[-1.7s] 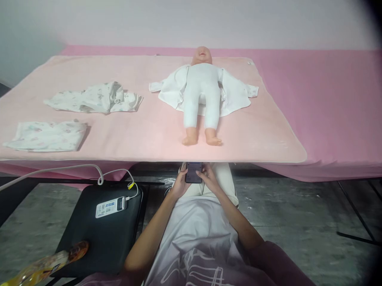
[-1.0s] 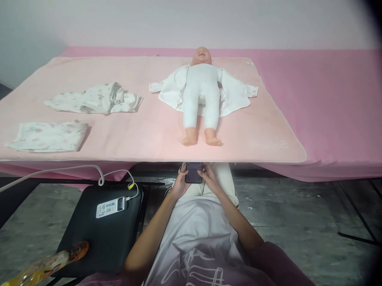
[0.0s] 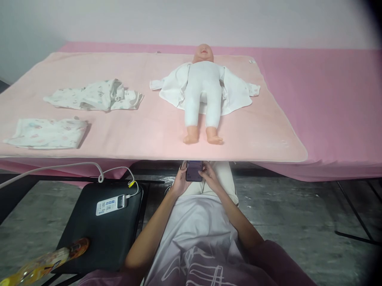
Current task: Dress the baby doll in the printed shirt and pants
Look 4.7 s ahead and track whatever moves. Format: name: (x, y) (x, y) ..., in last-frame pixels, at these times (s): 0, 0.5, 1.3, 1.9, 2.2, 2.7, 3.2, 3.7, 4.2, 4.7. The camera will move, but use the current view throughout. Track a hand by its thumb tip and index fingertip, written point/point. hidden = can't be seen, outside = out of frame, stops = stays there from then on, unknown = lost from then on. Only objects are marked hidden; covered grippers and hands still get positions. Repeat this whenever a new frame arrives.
left hand: (189, 168)/(193, 161) (190, 165)/(192, 161) (190, 166)/(192, 161) (193, 173)/(193, 161) (194, 174)/(194, 161) (190, 168)/(193, 161) (190, 167)/(193, 161) (191, 171)/(194, 161) (192, 172)/(193, 161) (190, 162)/(189, 160)

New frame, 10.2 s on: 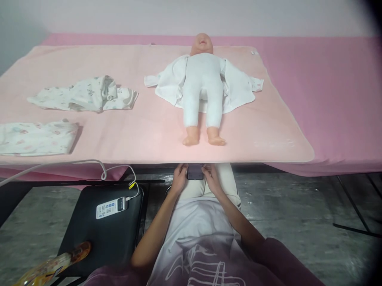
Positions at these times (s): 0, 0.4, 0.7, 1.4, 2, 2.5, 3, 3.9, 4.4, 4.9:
left hand: (189, 163)/(190, 164) (189, 162)/(191, 161) (184, 168)/(186, 163) (162, 128)/(171, 131) (183, 71)/(179, 62) (181, 68)/(180, 70) (174, 62)/(175, 72) (168, 57)/(168, 56) (204, 56)/(207, 57) (237, 77)/(232, 65)
right hand: (203, 167)/(204, 168) (202, 170)/(203, 163) (209, 173)/(209, 166) (250, 157)/(245, 165) (184, 70)/(188, 68) (184, 78)/(184, 62) (195, 61)/(200, 47) (193, 59)/(199, 54) (225, 68)/(219, 66) (227, 68)/(224, 69)

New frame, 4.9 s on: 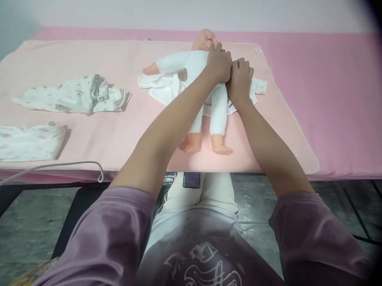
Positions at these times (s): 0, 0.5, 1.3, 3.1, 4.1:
baby doll: (207, 83) (202, 83) (198, 82) (368, 95) (368, 95)
left hand: (239, 77)/(233, 64) (229, 74)/(223, 54) (202, 51)/(198, 51) (271, 91)/(272, 87) (157, 102)/(150, 96)
right hand: (228, 68)/(224, 68) (236, 72)/(233, 71) (242, 70)/(244, 60) unknown

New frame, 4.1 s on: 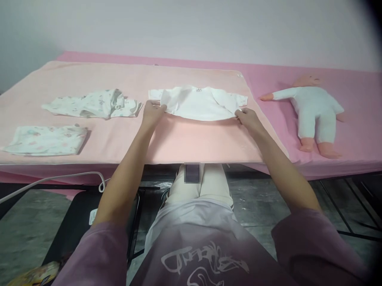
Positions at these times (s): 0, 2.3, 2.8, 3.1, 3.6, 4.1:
white baby shirt with pink print: (199, 104) (198, 117) (199, 118) (197, 117) stops
left hand: (165, 109)/(160, 105) (160, 92)/(155, 93) (154, 93)/(149, 93) (165, 74)/(159, 76) (192, 86)/(187, 90) (194, 101)/(188, 99)
right hand: (234, 115)/(237, 117) (245, 94)/(248, 93) unknown

